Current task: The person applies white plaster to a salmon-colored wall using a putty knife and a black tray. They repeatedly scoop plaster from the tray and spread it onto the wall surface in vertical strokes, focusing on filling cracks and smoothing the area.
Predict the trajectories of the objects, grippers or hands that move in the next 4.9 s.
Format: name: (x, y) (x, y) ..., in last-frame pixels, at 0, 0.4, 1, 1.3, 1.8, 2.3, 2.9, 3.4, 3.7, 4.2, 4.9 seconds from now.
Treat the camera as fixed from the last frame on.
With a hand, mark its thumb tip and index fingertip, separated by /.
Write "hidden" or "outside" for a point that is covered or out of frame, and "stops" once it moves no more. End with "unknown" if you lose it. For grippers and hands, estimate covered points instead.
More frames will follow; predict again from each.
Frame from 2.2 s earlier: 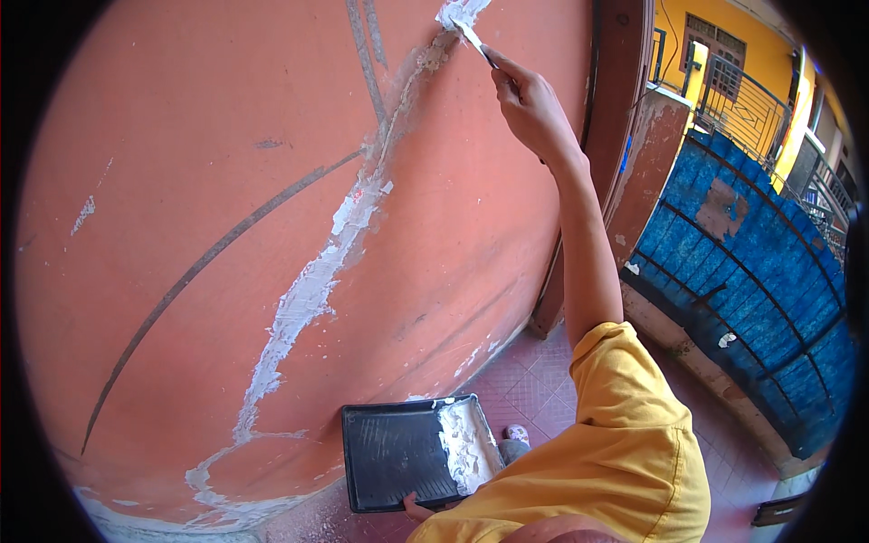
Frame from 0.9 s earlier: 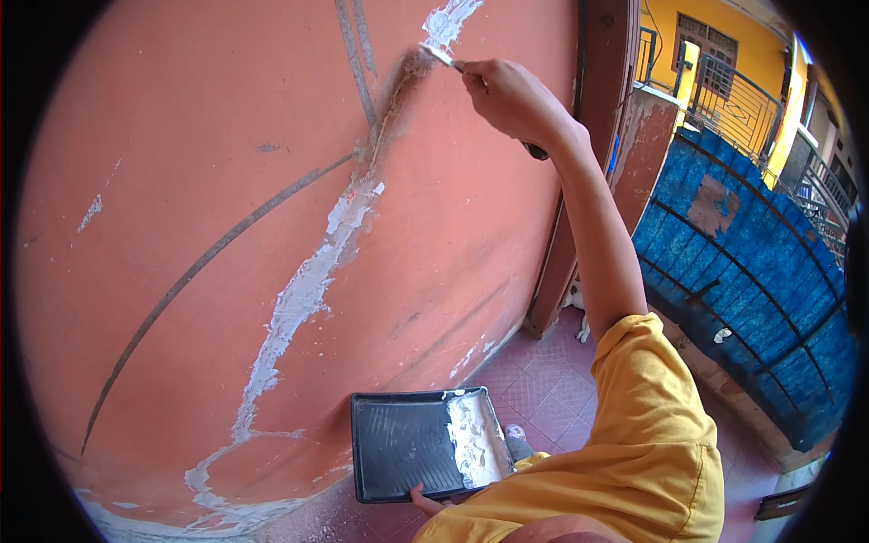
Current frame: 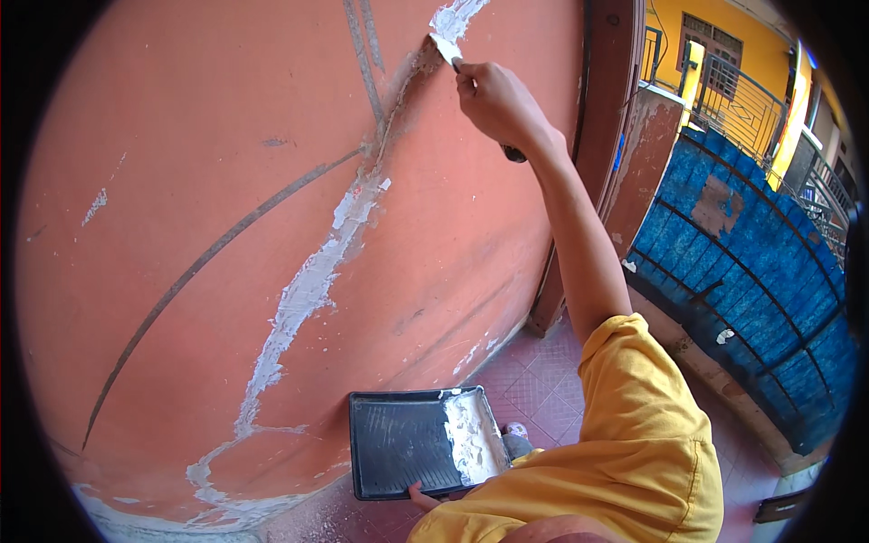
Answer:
putty knife with dark handle: (468, 81) (491, 73) (468, 105) (470, 120) (454, 109) (465, 105) (442, 147) (442, 119) (442, 143) (432, 136) (421, 177)
left hand: (415, 479)/(417, 475) (417, 476)/(421, 472) (417, 475)/(422, 470) (413, 480)/(417, 476) (411, 485)/(416, 485) (418, 483)/(423, 485) (420, 480)/(424, 482) (420, 482)/(424, 485) (420, 482)/(423, 485) (421, 486)/(425, 489) (424, 492)/(429, 492)
right hand: (463, 78)/(455, 71) (485, 74)/(471, 70) (467, 113)/(455, 100) (474, 118)/(455, 94) (457, 125)/(451, 93) (467, 118)/(454, 90) (464, 157)/(439, 133) (450, 139)/(434, 110) (459, 156)/(438, 128) (443, 157)/(425, 128) (439, 187)/(416, 162)

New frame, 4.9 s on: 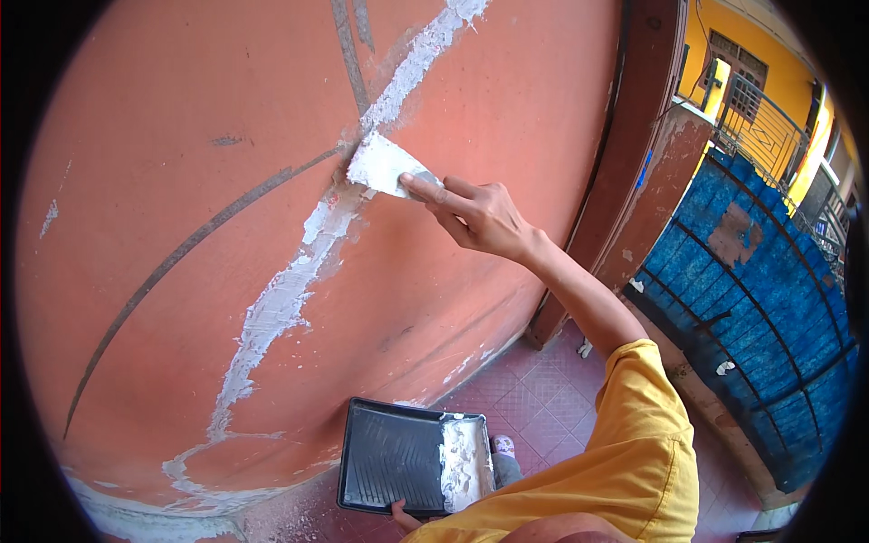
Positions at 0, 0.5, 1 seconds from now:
putty knife with dark handle: (417, 185) (421, 176) (504, 76)
right hand: (439, 197)/(412, 167) (445, 202)/(414, 164) (499, 78)/(494, 53)

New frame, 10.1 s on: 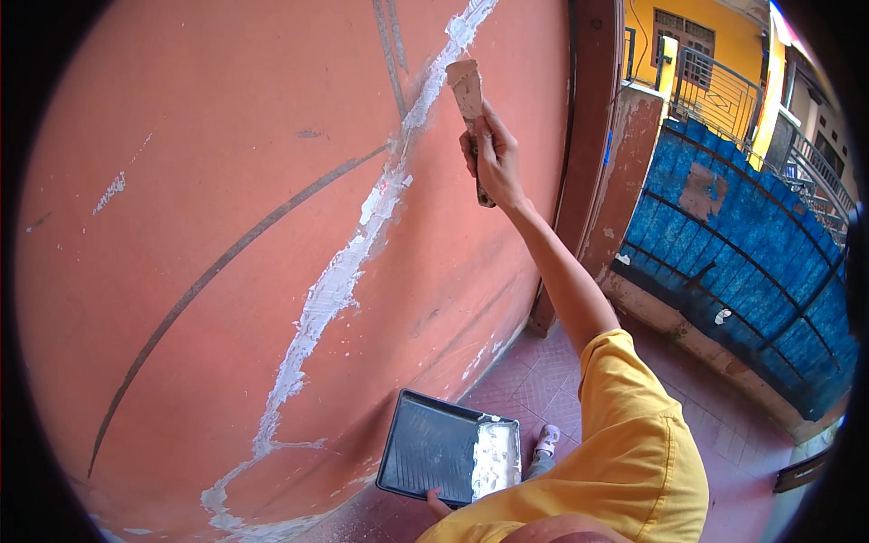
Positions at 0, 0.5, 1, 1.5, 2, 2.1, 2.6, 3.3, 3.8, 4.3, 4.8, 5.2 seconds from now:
putty knife with dark handle: (475, 129) (508, 201) (547, 445) (530, 445) (531, 456) (529, 454) (540, 406) (472, 134) (467, 115) (458, 112) (449, 131) (512, 100)
black plastic plaster tray: hidden (451, 448) (463, 433) (467, 416) (468, 420) (468, 419) (461, 431) (451, 449) (449, 454) (450, 452) (452, 453) (458, 446)
right hand: (477, 125)/(472, 96) (510, 199)/(496, 198) (547, 448)/(540, 432) (530, 447)/(522, 429) (525, 458)/(521, 444) (522, 456)/(520, 439) (540, 406)/(533, 380) (474, 146)/(483, 106) (468, 136)/(468, 91) (461, 134)/(454, 99) (457, 149)/(446, 120) (519, 99)/(505, 83)

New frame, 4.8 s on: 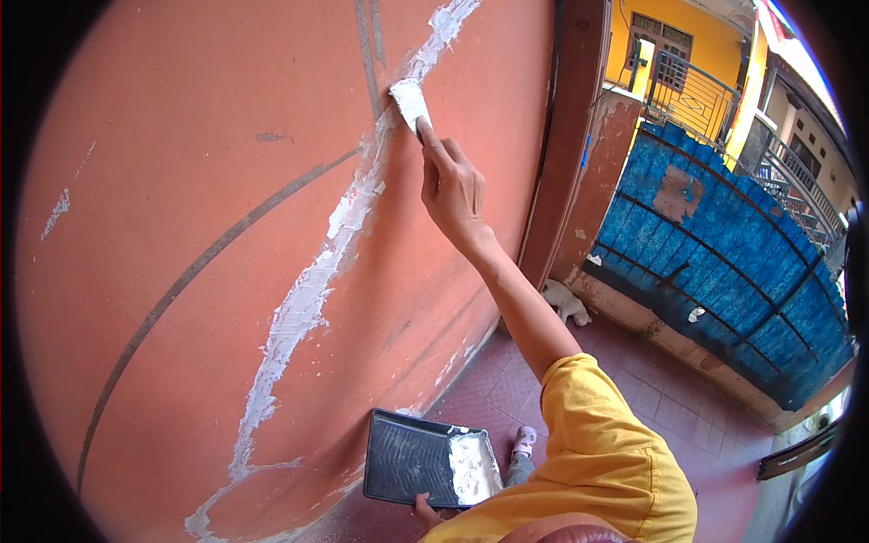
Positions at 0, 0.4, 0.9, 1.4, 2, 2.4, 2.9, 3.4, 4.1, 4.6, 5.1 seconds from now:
putty knife with dark handle: (425, 133) (497, 101) (455, 82) (483, 95) (457, 117) (477, 55) (490, 55) (451, 133) (486, 193) (479, 162) (433, 145)
right hand: (433, 153)/(423, 121) (505, 100)/(489, 82) (477, 105)/(474, 101) (502, 110)/(475, 83) (482, 121)/(452, 99) (498, 69)/(476, 52) (505, 72)/(486, 54) (476, 138)/(454, 120) (491, 185)/(472, 160) (475, 173)/(465, 134) (447, 170)/(431, 137)

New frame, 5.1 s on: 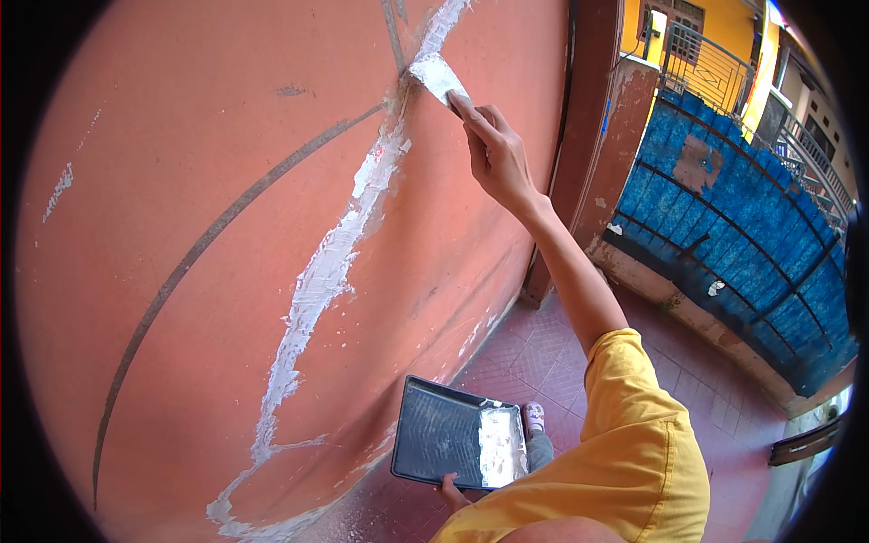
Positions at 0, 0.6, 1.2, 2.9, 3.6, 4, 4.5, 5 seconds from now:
putty knife with dark handle: (458, 103) (454, 105) (488, 84) (468, 83) (464, 89) (503, 61) (492, 72) (511, 42)
black plastic plaster tray: (458, 436) (464, 432) (473, 424) (466, 428) (465, 429) (471, 427) (474, 426) (478, 421)
left hand: (451, 476)/(445, 472) (461, 473)/(459, 469) (467, 460)/(467, 458) (460, 464)/(461, 462) (458, 465)/(459, 464) (462, 465)/(464, 463) (469, 465)/(474, 462) (473, 464)/(469, 459)
right hand: (472, 129)/(456, 95) (471, 130)/(449, 100) (506, 107)/(483, 74) (477, 99)/(463, 73) (481, 106)/(456, 82) (503, 64)/(481, 43) (506, 82)/(483, 58) (513, 33)/(488, 25)

